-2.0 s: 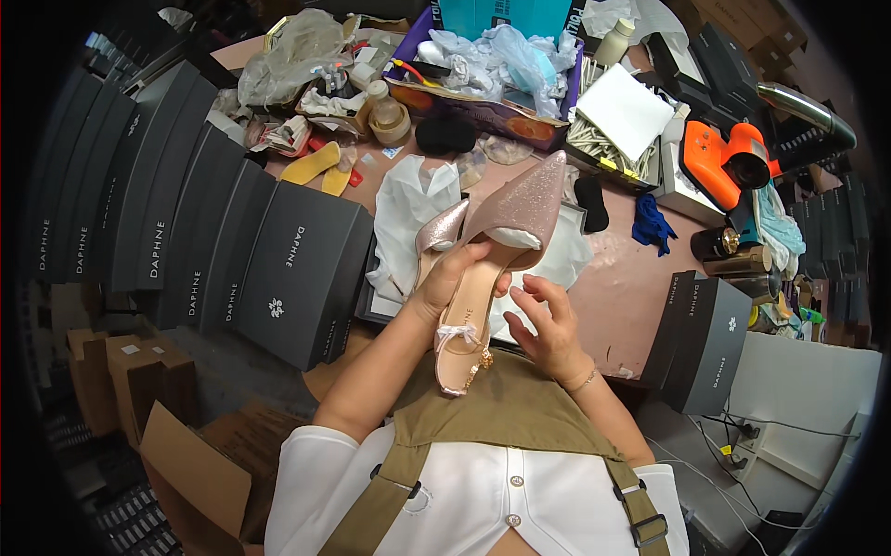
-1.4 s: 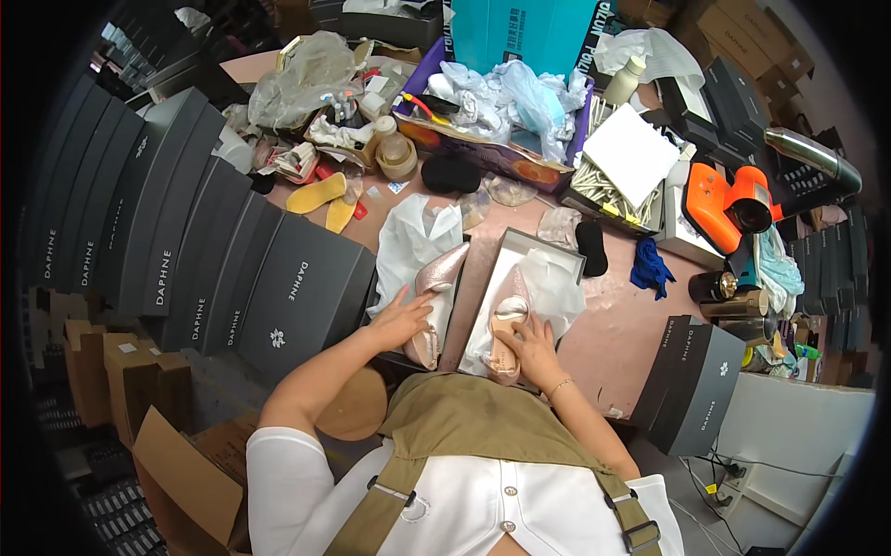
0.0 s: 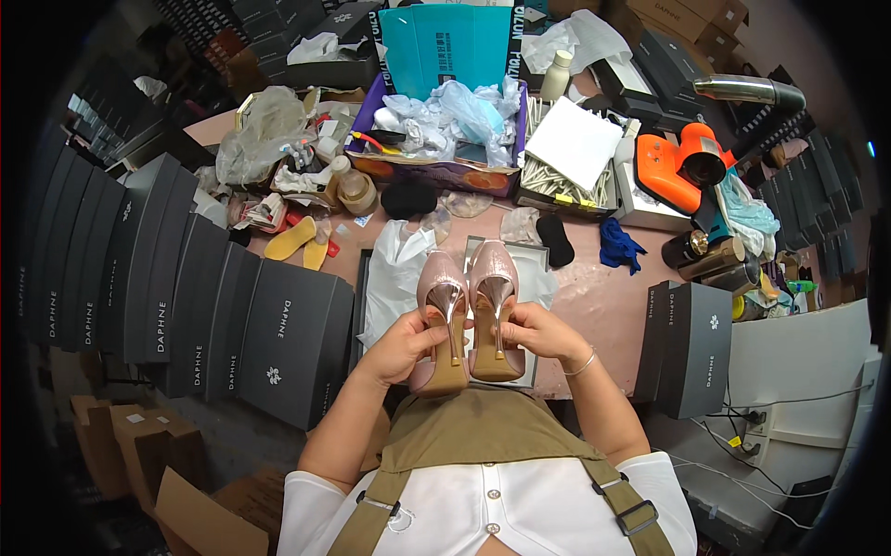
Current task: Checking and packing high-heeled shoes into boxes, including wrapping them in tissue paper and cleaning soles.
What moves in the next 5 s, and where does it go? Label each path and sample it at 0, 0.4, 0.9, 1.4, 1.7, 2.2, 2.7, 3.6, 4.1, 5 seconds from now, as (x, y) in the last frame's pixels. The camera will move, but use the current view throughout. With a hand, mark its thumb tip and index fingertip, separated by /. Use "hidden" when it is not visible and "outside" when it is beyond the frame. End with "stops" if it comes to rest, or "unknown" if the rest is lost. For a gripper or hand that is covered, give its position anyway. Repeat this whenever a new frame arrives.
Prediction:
pink high-heeled shoe: (494, 309) (519, 303) (509, 285) (509, 285) (509, 285) (509, 285) (489, 304) (473, 310) (444, 286) (443, 321)
pink high-heeled shoe: (441, 320) (430, 304) (460, 294) (456, 293) (454, 277) (407, 307) (414, 311) hidden hidden hidden
black sponge pad: (554, 239) (554, 239) (554, 235) (500, 272) (451, 301) (518, 320) (537, 360) (481, 305) (560, 233) (560, 233)
left hand: (448, 327)/(459, 316) (426, 304)/(439, 297) (472, 308)/(465, 305) (475, 309)/(466, 297) (458, 321)/(456, 302) (421, 321)/(404, 312) (503, 308)/(509, 297) (463, 310)/(464, 300) (418, 279)/(456, 278) (433, 280)/(471, 275)
right hand: (492, 329)/(493, 336) (483, 314)/(493, 321) (555, 248)/(561, 228) (505, 313)/(486, 287) (482, 320)/(456, 304) (526, 317)/(522, 284) (533, 359)/(516, 341) (508, 319)/(491, 295) (503, 288)/(495, 242) (448, 396)/(440, 364)

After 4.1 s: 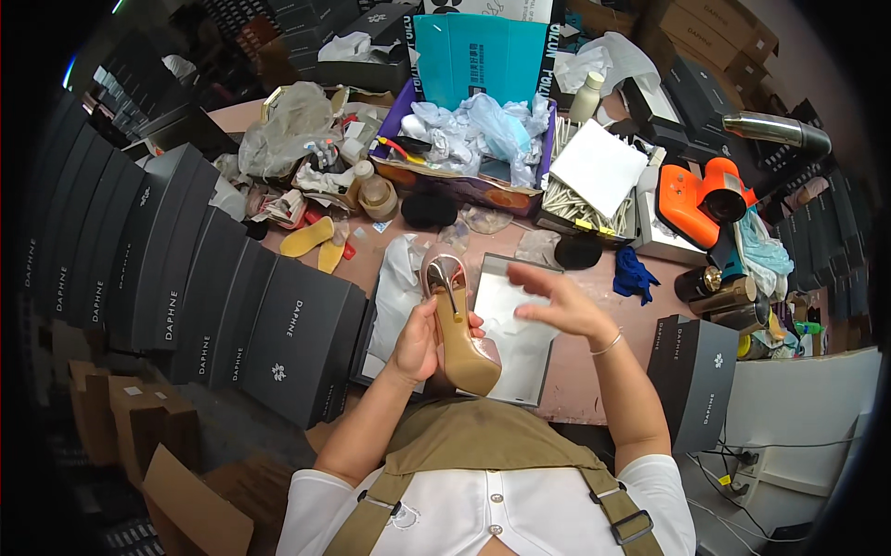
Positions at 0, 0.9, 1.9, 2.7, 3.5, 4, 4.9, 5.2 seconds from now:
pink high-heeled shoe: (458, 320) (454, 357) (700, 434) outside outside outside outside hidden
white tissue shoe bag: (512, 327) (512, 327) (531, 340) (532, 548) outside outside (476, 452) (577, 408)
left hand: (432, 296)/(469, 297) (446, 297)/(484, 295) (496, 259)/(497, 257) (439, 480)/(468, 470) outside outside (433, 434)/(442, 405) (540, 464)/(532, 424)
right hand: (514, 313)/(511, 265) (449, 413)/(444, 382) (585, 452)/(573, 420) outside/(488, 529) outside outside/(485, 553) (470, 514)/(491, 477) (588, 448)/(569, 413)

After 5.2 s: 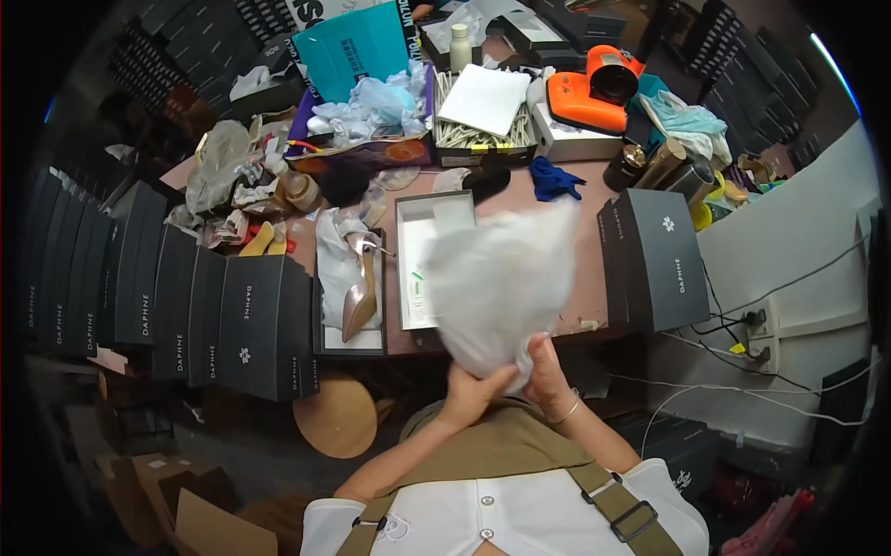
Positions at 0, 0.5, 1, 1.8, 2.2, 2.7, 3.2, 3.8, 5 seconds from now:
pink high-heeled shoe: (362, 288) (362, 288) (362, 288) (362, 288) (362, 288) (361, 269) (399, 291) (418, 302) (458, 251)
white tissue shoe bag: (498, 289) (482, 263) (434, 223) (449, 279) (450, 298) (461, 266) stops
white tissue shoe bag: (338, 264) (338, 264) (338, 264) (338, 264) (338, 264) (338, 264) (391, 240) (380, 230) (401, 200)
white divider sheet: hidden hidden (345, 192) (442, 235) (429, 255) (441, 257) hidden hidden hidden
left hand: (500, 372)/(479, 334) (443, 262)/(439, 252) (328, 195)/(329, 193) (441, 259)/(434, 261) (442, 280)/(438, 275) (372, 310)/(362, 301) (392, 339)/(390, 317) (375, 185)/(378, 181) (398, 233)/(396, 211)
right hand: (535, 332)/(511, 310) (507, 307)/(509, 293) (429, 276)/(432, 258) (463, 266)/(480, 237) (448, 295)/(454, 263) (449, 260)/(452, 236) (407, 263)/(400, 265) (409, 310)/(415, 299) (532, 241)/(495, 238)

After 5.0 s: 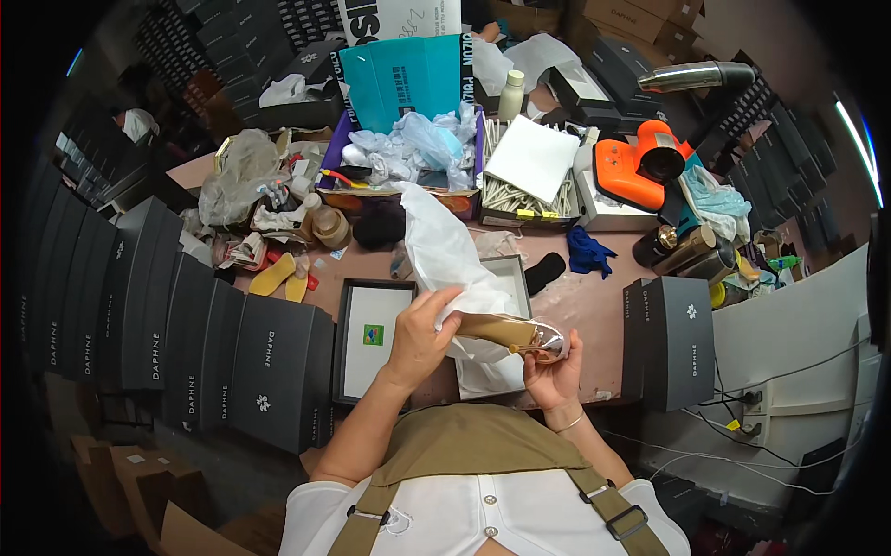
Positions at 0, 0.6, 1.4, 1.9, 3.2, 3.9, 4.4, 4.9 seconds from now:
grey shoebox base: (494, 320) (494, 320) (494, 320) (494, 320) (475, 343) (573, 356) (601, 351) (601, 351)
grey Daphne shoebox lid: (376, 341) (376, 341) (376, 341) (376, 341) (476, 328) (589, 348) (611, 347) (611, 347)
white tissue shoe bag: (448, 264) (510, 305) (539, 328) (602, 328) hidden hidden hidden hidden
grey Daphne shoebox lid: (278, 368) (278, 368) (278, 368) (278, 368) (278, 368) (278, 368) (281, 367) (460, 354)
grey shoebox base: hidden hidden hidden hidden hidden hidden (309, 398) (466, 365)
left hand: (457, 316)/(458, 293) (534, 416)/(563, 396) (486, 314)/(474, 266) (510, 333)/(501, 329) (440, 347)/(430, 339) (543, 401)/(540, 369) (257, 364)/(242, 369) (431, 358)/(438, 365)
right hand: (577, 329)/(543, 323) (512, 327)/(495, 311) (543, 322)/(531, 312) (610, 308)/(596, 296) (503, 338)/(512, 329) (620, 363)/(628, 354) (334, 398)/(339, 362) (505, 339)/(506, 350)

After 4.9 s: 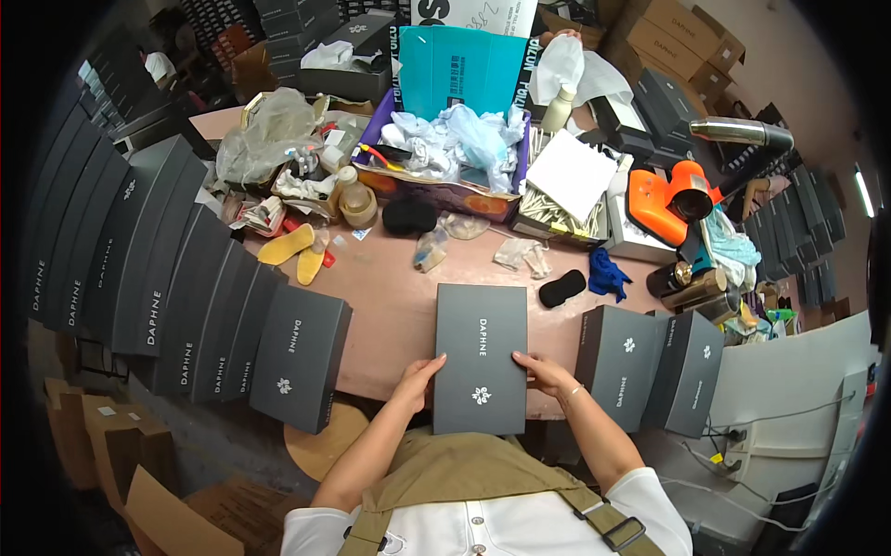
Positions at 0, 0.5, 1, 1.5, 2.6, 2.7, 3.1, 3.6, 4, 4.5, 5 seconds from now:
grey Daphne shoebox lid: (480, 357) (410, 354) (374, 319) stops
grey shoebox base: (480, 368) (478, 327) stops
pink high-heeled shoe: hidden hidden hidden (468, 331) (480, 351) (506, 345) (454, 305) (420, 354) (417, 350) (411, 355) (417, 351)
white tissue shoe bag: hidden (479, 340) (484, 358) (471, 292) (437, 370) (422, 353) (404, 283) stops
crumpled white paper stuffing: hidden hidden hidden hidden hidden hidden (449, 282) (418, 339) (477, 293) (483, 311) (483, 311)
white toe insert: hidden hidden hidden hidden hidden hidden hidden hidden (409, 334) (488, 318) (501, 293)
left hand: (443, 356)/(447, 363) (367, 340)/(353, 294) (468, 379)/(474, 352) (450, 339)/(469, 350) (399, 365)/(404, 355) (356, 339)/(361, 337) (405, 328)/(418, 325) (387, 323)/(431, 335) (381, 319)/(426, 332) (377, 327)/(418, 339) (387, 323)/(417, 322)
right hand: (518, 347)/(516, 357) (471, 373)/(481, 338) (503, 335)/(509, 333) (497, 310)/(499, 306) (480, 344)/(470, 314) (516, 322)/(507, 312) (477, 339)/(485, 328) (437, 351)/(436, 332) (453, 336)/(458, 316) (471, 339)/(476, 324) (391, 319)/(393, 327)

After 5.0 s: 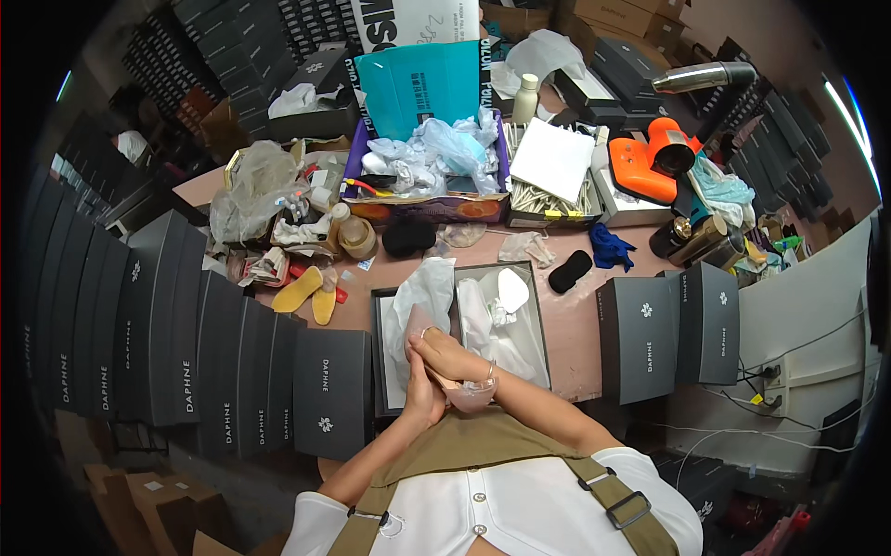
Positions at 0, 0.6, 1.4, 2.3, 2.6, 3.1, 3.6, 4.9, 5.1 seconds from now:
pink high-heeled shoe: (445, 364) (450, 386) (458, 372) (448, 360) (455, 365) (458, 372) (432, 325) (431, 297) (431, 297)
crumpled white paper stuffing: (501, 313) (501, 313) (501, 313) (493, 317) (452, 345) (453, 344) (430, 318) hidden hidden
white toe insert: (512, 289) (512, 289) (509, 286) (447, 345) hidden hidden hidden hidden hidden
shoe wrapped in white tissue: (484, 331) (484, 331) (484, 331) (484, 331) (484, 331) (484, 331) (479, 329) (449, 325) (433, 332)
left hand: (410, 345)/(439, 337) (414, 324)/(427, 321) (429, 345)/(468, 349) (432, 345)/(458, 353) (439, 346)/(458, 347) (440, 351)/(464, 357) (447, 355)/(421, 327) (385, 320)/(407, 310) (367, 322)/(395, 305)
right hand: (413, 341)/(417, 348) (425, 389)/(421, 374) (520, 304)/(510, 295) (493, 329)/(496, 309) (458, 361)/(469, 345) (450, 358)/(456, 314) (485, 355)/(497, 354) (436, 390)/(418, 363) (525, 323)/(537, 288)

